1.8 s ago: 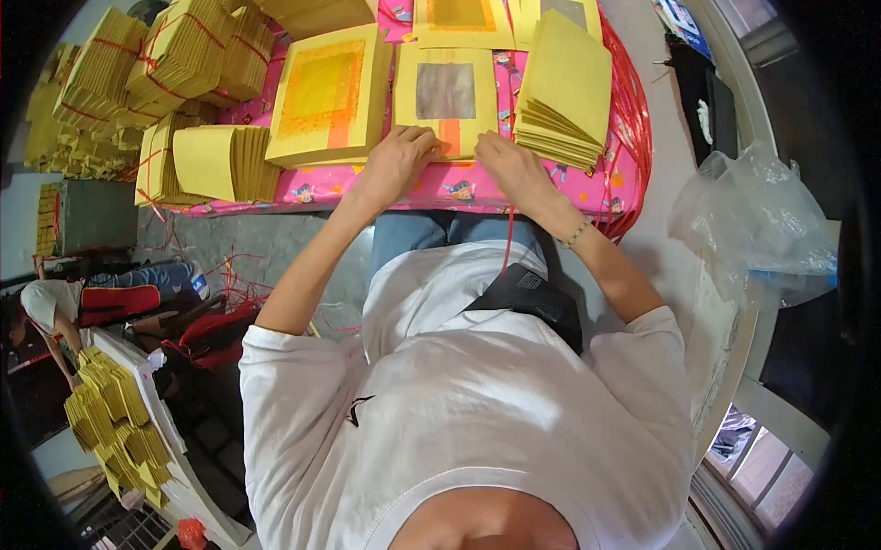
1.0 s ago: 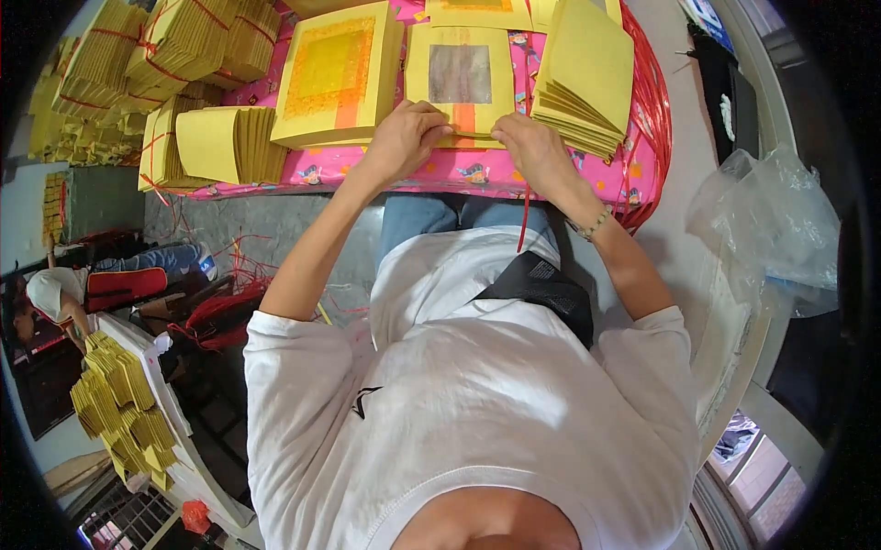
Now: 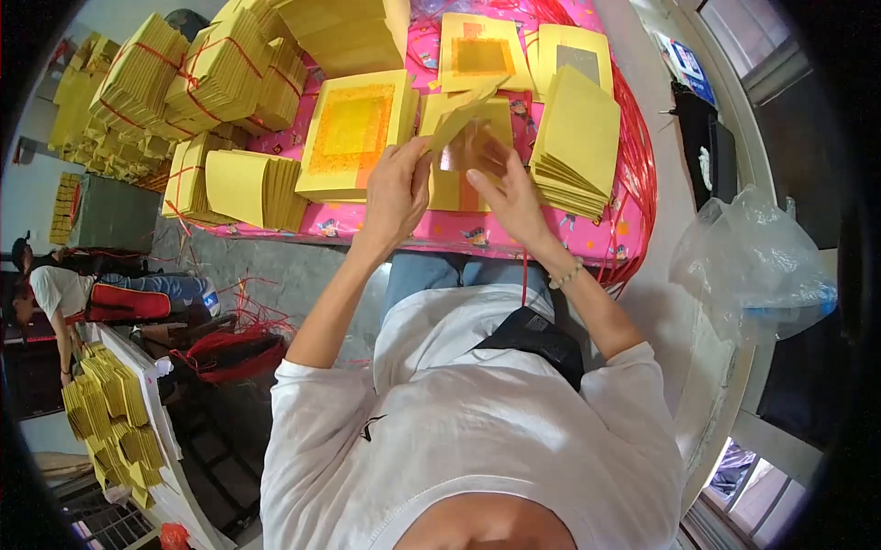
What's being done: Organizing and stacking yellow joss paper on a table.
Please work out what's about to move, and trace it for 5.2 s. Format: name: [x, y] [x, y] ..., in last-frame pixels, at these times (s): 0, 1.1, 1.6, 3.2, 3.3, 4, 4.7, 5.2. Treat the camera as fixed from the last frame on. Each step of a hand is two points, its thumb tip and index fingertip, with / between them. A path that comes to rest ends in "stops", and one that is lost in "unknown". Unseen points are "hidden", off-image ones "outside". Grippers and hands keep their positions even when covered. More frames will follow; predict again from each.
yellow joss paper sheet with silver foil: [465, 121] [462, 176] [462, 175] [460, 153] [459, 153] [453, 163] [464, 175] [459, 207]
left hand: [427, 162]/[430, 145] [440, 179]/[431, 147] [432, 195]/[429, 167] [439, 141]/[442, 124] [439, 140]/[442, 124] [430, 161]/[413, 129] [446, 179]/[421, 139] [436, 196]/[426, 157]
right hand: [473, 175]/[486, 141] [474, 180]/[466, 160] [465, 193]/[463, 171] [466, 142]/[464, 131] [465, 142]/[462, 131] [459, 173]/[471, 131] [494, 175]/[503, 136] [501, 161]/[494, 142]

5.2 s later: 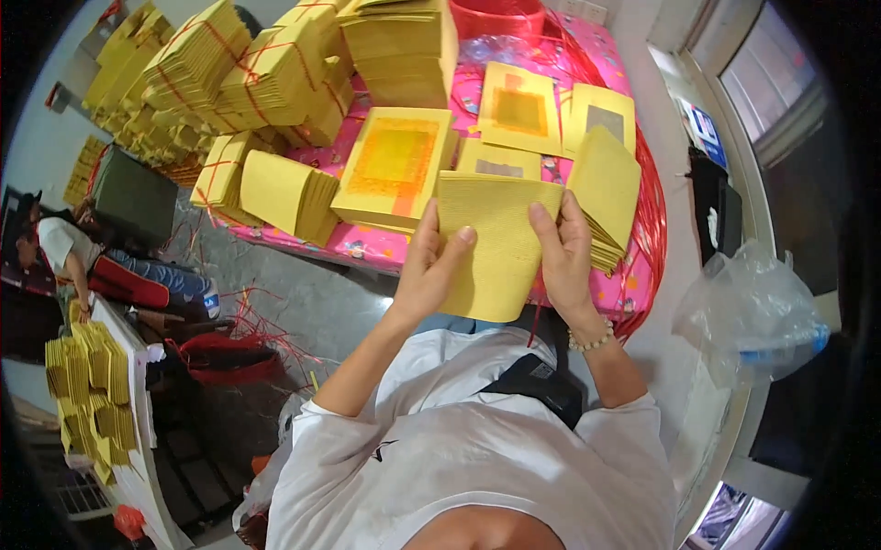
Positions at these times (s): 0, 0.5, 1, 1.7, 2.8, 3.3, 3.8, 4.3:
yellow joss paper sheet with silver foil: [493, 243] [501, 253] [510, 258] [521, 242] [599, 192] [601, 197] stops
left hand: [474, 230]/[467, 194] [478, 234]/[474, 193] [478, 234]/[475, 202] [487, 222]/[481, 191] [589, 177]/[574, 174] [585, 179]/[570, 172] [577, 182]/[550, 157] [578, 182]/[558, 188]
right hand: [537, 205]/[531, 188] [531, 237]/[526, 232] [524, 262]/[511, 263] [523, 294]/[520, 295] [614, 208]/[624, 206] [611, 212]/[631, 198] [604, 213]/[624, 190] [621, 221]/[624, 216]

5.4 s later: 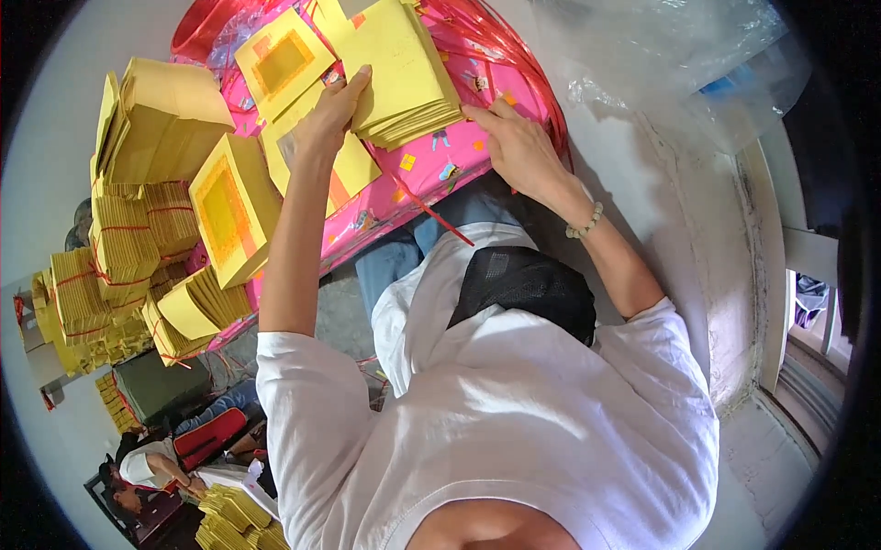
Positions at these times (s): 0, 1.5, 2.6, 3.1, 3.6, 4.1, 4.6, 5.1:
yellow joss paper sheet with silver foil: [392, 63] [403, 68] [338, 87] stops
untied stack of folded yellow joss paper: [201, 302] [201, 302] [201, 302] [203, 302] [225, 302] [212, 347] [202, 225] [180, 267]
left hand: [370, 68]/[365, 87] [395, 71]/[384, 89] [252, 207]/[215, 196] [215, 330]/[231, 324] [230, 317]/[241, 310] [224, 358]/[218, 352] [231, 249]/[175, 256] [236, 248]/[176, 261]
right hand: [493, 140]/[471, 110] [455, 59]/[450, 75] [250, 160]/[243, 129] [186, 295]/[196, 266] [215, 301]/[215, 273] [217, 342]/[195, 296] [265, 228]/[223, 190] [183, 282]/[129, 249]

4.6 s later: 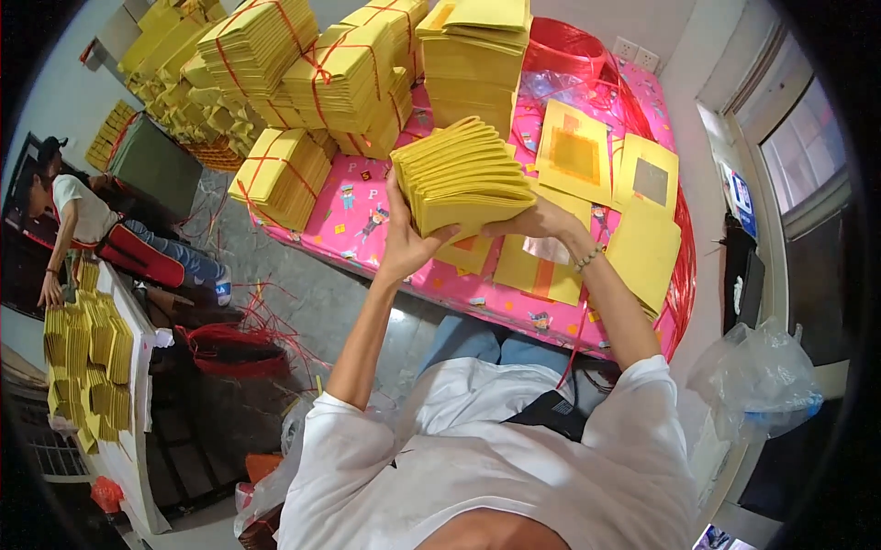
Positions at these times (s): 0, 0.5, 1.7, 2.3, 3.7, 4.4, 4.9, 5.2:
untied stack of folded yellow joss paper: [461, 179] [430, 184] [588, 170] [660, 200] [655, 250] [650, 239] [652, 242] [654, 248]
left hand: [465, 226]/[403, 158] [454, 225]/[397, 161] [534, 193]/[570, 105] [634, 176]/[608, 153] [649, 229]/[640, 228] [647, 211]/[640, 217] [649, 212]/[643, 223] [648, 220]/[640, 226]
right hand: [489, 243]/[477, 173] [432, 201]/[433, 112] [574, 188]/[600, 98] [679, 224]/[686, 224] [684, 274]/[672, 262] [642, 317]/[658, 308] [625, 313]/[631, 297] [625, 313]/[628, 298]

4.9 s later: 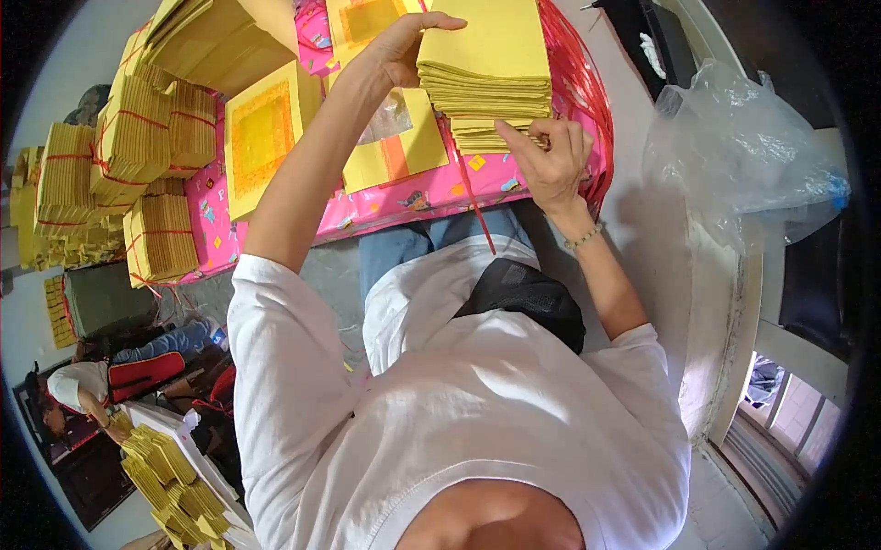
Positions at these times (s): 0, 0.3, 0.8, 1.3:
left hand: [465, 20]/[475, 36] [469, 29]/[475, 41] [470, 34]/[475, 44] [434, 16]/[465, 35]
right hand: [515, 143]/[503, 123] [514, 143]/[501, 126] [560, 103]/[570, 79] [554, 69]/[545, 52]

